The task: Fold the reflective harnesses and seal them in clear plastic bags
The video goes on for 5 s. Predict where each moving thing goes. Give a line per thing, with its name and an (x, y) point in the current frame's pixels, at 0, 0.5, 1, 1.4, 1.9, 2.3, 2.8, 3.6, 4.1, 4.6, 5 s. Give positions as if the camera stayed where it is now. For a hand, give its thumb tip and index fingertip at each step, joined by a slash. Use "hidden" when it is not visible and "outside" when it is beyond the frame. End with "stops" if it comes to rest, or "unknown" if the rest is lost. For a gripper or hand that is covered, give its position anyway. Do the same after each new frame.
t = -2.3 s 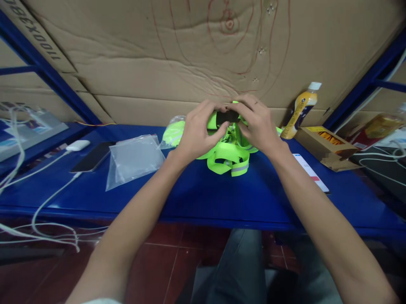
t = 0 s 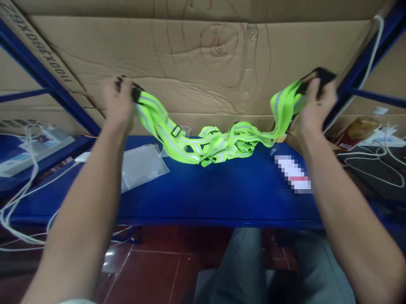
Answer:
neon green reflective harness: (213, 149) (222, 161) (225, 161) (226, 162) (224, 159) (220, 157) (220, 150) (223, 159) (221, 158) (223, 156) (221, 161)
left hand: (132, 72)/(132, 90) (209, 134)/(210, 128) (218, 148)/(219, 140) (217, 149)/(224, 127) (223, 130)/(222, 137) (217, 134)/(218, 131) (225, 116)/(221, 123) (231, 140)/(227, 135) (229, 128)/(225, 139) (230, 140)/(220, 135) (230, 138)/(226, 137)
right hand: (301, 82)/(295, 88) (236, 139)/(230, 127) (239, 136)/(226, 135) (237, 142)/(222, 140) (241, 135)/(226, 131) (228, 141)/(226, 124) (241, 124)/(230, 110) (232, 139)/(229, 134) (241, 135)/(230, 132) (229, 145)/(229, 138) (225, 153)/(235, 152)

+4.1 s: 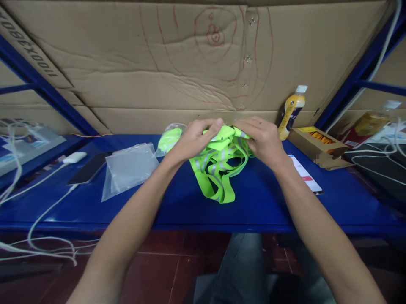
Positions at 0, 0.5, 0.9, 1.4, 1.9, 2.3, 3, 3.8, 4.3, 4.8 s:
neon green reflective harness: (219, 157) (222, 155) (219, 161) (218, 152) (228, 157) (228, 155) (226, 146) (231, 124) (235, 118) (222, 140)
left hand: (227, 124)/(224, 137) (228, 137)/(217, 132) (229, 135)/(225, 135) (224, 143)/(213, 135) (236, 156)/(230, 144) (235, 159)/(222, 155) (235, 155)/(229, 141) (212, 142)/(207, 131) (205, 125)/(194, 115) unknown
right hand: (242, 131)/(229, 129) (228, 143)/(228, 135) (223, 152)/(234, 151) (226, 151)/(220, 119) (230, 156)/(236, 150) (235, 141)/(226, 142) (227, 153)/(228, 145) (243, 129)/(245, 127) (247, 126)/(251, 123) (241, 136)/(231, 129)

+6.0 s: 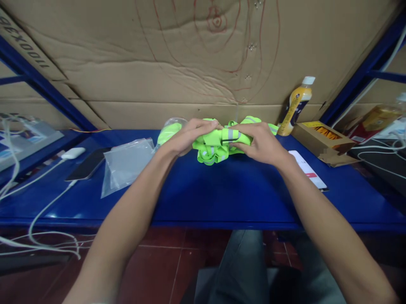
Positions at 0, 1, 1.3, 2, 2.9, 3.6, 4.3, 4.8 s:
neon green reflective harness: (221, 138) (227, 140) (231, 133) (233, 138) (237, 142) (232, 145) (227, 146) (239, 137)
clear plastic bag: (128, 163) (128, 163) (128, 163) (128, 163) (128, 163) (128, 163) (128, 163) (141, 161)
left hand: (224, 124)/(227, 133) (237, 141)/(234, 121) (222, 114)/(224, 126) (238, 128)/(235, 124) (235, 159)/(233, 138) (238, 161)/(233, 132) (219, 116)/(231, 130) (159, 140)/(134, 131)
right hand: (230, 143)/(227, 138) (233, 119)/(228, 134) (239, 114)/(237, 132) (233, 122)/(230, 130) (227, 134)/(236, 131) (226, 129)/(220, 131) (223, 131)/(221, 131) (248, 117)/(242, 121)

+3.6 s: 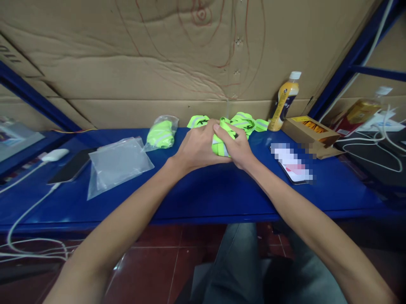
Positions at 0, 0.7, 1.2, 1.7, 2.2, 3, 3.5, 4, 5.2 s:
neon green reflective harness: (221, 140) (216, 141) (228, 133) (225, 136) (241, 124) (234, 129) (229, 135) (230, 135) (218, 136)
clear plastic bag: (120, 162) (120, 162) (129, 160) (143, 154) (172, 141) (181, 163) (193, 151) (185, 147) (182, 143)
left hand: (229, 157)/(222, 128) (205, 110)/(221, 125) (148, 138)/(121, 129) unknown
right hand: (213, 124)/(208, 127) (210, 126)/(209, 126) (235, 111)/(231, 116) (230, 117)/(228, 120) (253, 106)/(248, 111) (241, 109)/(237, 113) (232, 114)/(232, 119) (230, 119)/(230, 121) (224, 120)/(224, 122)

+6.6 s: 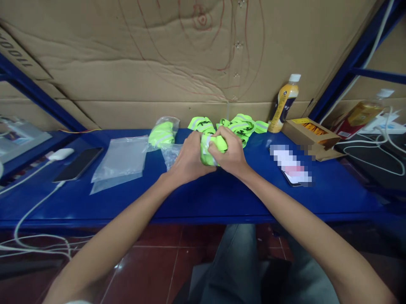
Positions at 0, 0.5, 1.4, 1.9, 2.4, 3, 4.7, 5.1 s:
neon green reflective harness: (211, 149) (209, 147) (198, 153) (172, 154) (196, 149) (189, 151) hidden (175, 146)
clear plastic bag: (181, 155) (182, 153) (175, 154) (172, 154) (194, 150) (188, 149) hidden (175, 141)
left hand: (212, 164)/(206, 143) (210, 162)/(203, 137) (206, 157)/(208, 144) (207, 152)/(210, 137) (203, 163)/(195, 140) (212, 147)/(207, 134) unknown
right hand: (211, 142)/(216, 142) (203, 147)/(207, 141) (204, 155)/(201, 157) (187, 165)/(198, 159) (206, 136)/(205, 142) (198, 132)/(210, 143) (211, 141)/(210, 146) (211, 142)/(210, 149)

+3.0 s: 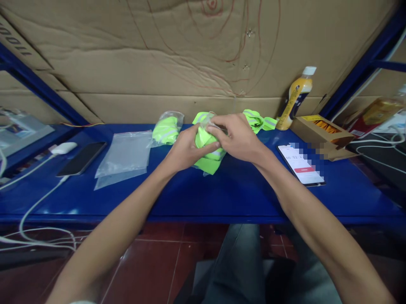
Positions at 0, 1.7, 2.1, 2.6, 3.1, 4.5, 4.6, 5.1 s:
neon green reflective harness: (208, 148) hidden (181, 142) (190, 134) (190, 141) stops
clear plastic bag: (208, 146) hidden (181, 137) (190, 129) (190, 142) stops
neon green reflective harness: (204, 118) (204, 118) (204, 118) (204, 118) (213, 132) (226, 125) (225, 125) (220, 127)
right hand: (206, 128)/(218, 140) (218, 138)/(216, 143) (218, 139)/(216, 146) (213, 142)/(211, 141) (209, 150)/(216, 146) (232, 125)/(230, 120) (232, 127)/(231, 115) (228, 119)/(228, 115)

